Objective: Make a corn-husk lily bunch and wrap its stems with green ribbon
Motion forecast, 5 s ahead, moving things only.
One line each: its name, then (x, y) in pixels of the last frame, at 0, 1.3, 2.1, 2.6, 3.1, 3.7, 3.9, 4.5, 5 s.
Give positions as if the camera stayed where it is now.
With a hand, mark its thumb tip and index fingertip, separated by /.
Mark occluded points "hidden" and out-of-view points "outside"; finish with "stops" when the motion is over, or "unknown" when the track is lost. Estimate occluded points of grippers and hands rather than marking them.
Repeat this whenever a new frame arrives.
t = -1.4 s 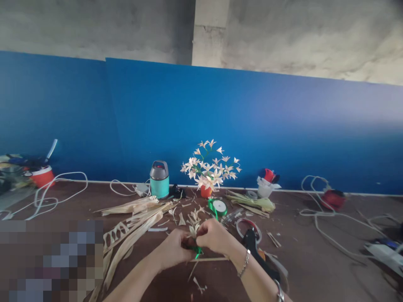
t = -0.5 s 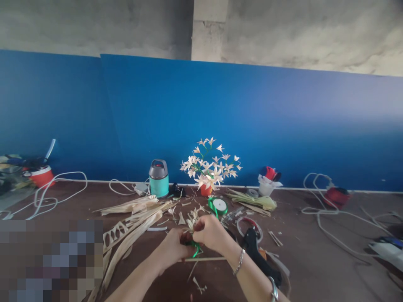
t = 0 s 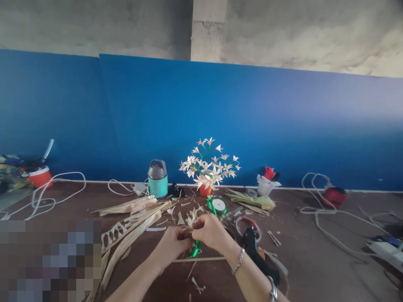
green satin ribbon: (196, 248) (202, 248) (202, 248) (204, 260) (204, 266) stops
left hand: (194, 241)/(190, 247) (195, 246)/(196, 237) (197, 243)/(198, 239) (195, 247)/(193, 248) (193, 249)/(189, 253) (193, 248)/(187, 252) stops
right hand: (196, 236)/(196, 236) (195, 229)/(195, 228) (193, 227)/(203, 233) (191, 235)/(202, 240) (194, 240)/(203, 243) stops

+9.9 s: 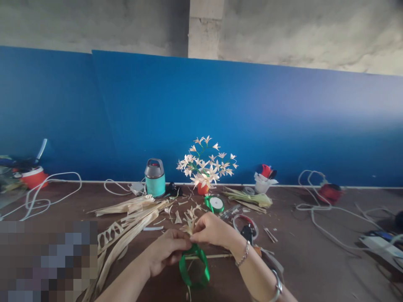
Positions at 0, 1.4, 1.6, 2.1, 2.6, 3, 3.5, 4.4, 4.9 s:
green satin ribbon: (196, 262) (193, 258) (193, 260) (191, 264) (190, 266) (190, 264) (191, 262) (191, 263) (187, 265)
left hand: (194, 244)/(188, 248) (187, 248)/(193, 225) (186, 248)/(192, 230) (188, 245)/(192, 227) (190, 249)/(190, 236) (190, 249)/(190, 247) unknown
right hand: (194, 241)/(198, 244) (192, 235)/(199, 238) (192, 235)/(198, 239) (191, 237)/(195, 240) (191, 237)/(194, 242) (191, 236)/(194, 241) (191, 233)/(195, 238) (187, 230)/(191, 233) (188, 235)/(191, 239)

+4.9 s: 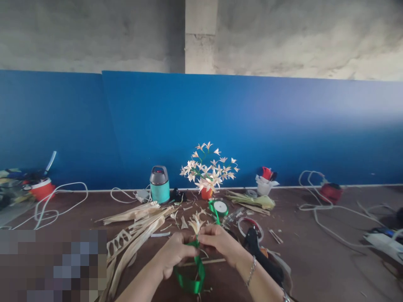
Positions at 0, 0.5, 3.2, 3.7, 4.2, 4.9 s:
corn-husk lily sprig: (196, 228) (200, 233) (204, 240) (204, 241) (202, 238) (198, 231)
green satin ribbon: (196, 268) (197, 277) hidden hidden (198, 263) (199, 266)
left hand: (200, 254)/(202, 250) (203, 261)/(204, 257) (197, 263)/(196, 256) (198, 264)/(197, 257) (202, 256)/(198, 258) (202, 248)/(195, 252)

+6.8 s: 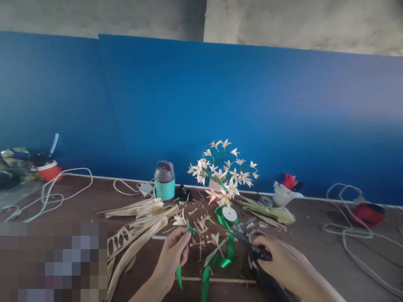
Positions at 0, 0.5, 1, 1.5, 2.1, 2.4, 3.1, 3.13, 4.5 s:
corn-husk lily sprig: (183, 224) (186, 227) (188, 230) (188, 231) (187, 231) (187, 231) (188, 231) stops
black-handled scissors: (252, 248) (215, 260) stops
left hand: (193, 232)/(191, 242) (195, 237)/(193, 245) (197, 240)/(198, 249) (197, 242)/(197, 251) (197, 242)/(197, 250) (197, 242)/(198, 248) (197, 242)/(198, 250) stops
right hand: (259, 258)/(252, 246) (217, 281)/(210, 261) (213, 275)/(204, 253) (212, 275)/(204, 257) (214, 272)/(206, 261) (213, 274)/(205, 256) (213, 274)/(204, 258) stops

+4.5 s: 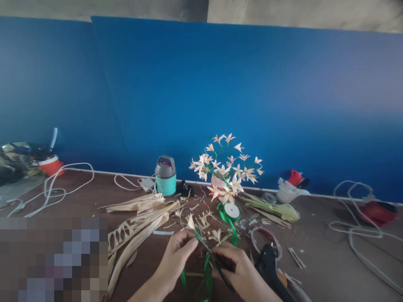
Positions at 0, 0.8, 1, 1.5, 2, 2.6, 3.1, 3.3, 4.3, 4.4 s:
corn-husk lily sprig: (192, 226) (192, 227) (192, 228) (193, 230) (193, 233) (192, 228) (193, 232) (194, 231) (197, 216) (199, 217)
green satin ribbon: (207, 273) (207, 274) (207, 274) (208, 276) (208, 276) (208, 278) (201, 279) (203, 279) (206, 286) (204, 286)
black-handled scissors: (215, 258) (214, 258) (214, 257) (215, 258) (215, 259) (215, 261) (226, 238) (229, 239) (223, 243) (223, 248)
left hand: (199, 239)/(198, 248) (200, 243)/(199, 250) (200, 244)/(199, 249) (202, 246)/(200, 252) (200, 248)/(200, 249) (201, 249)/(203, 254) (187, 242)/(190, 243) (192, 238)/(189, 249) (198, 219)/(198, 229) (201, 221)/(200, 230)
right hand: (212, 272)/(205, 257) (213, 272)/(209, 263) (212, 273)/(208, 259) (215, 271)/(210, 263) (214, 274)/(211, 263) (215, 277)/(209, 263) (233, 250)/(231, 238) (236, 251)/(233, 240) (231, 256)/(225, 239) (225, 244)/(223, 238)

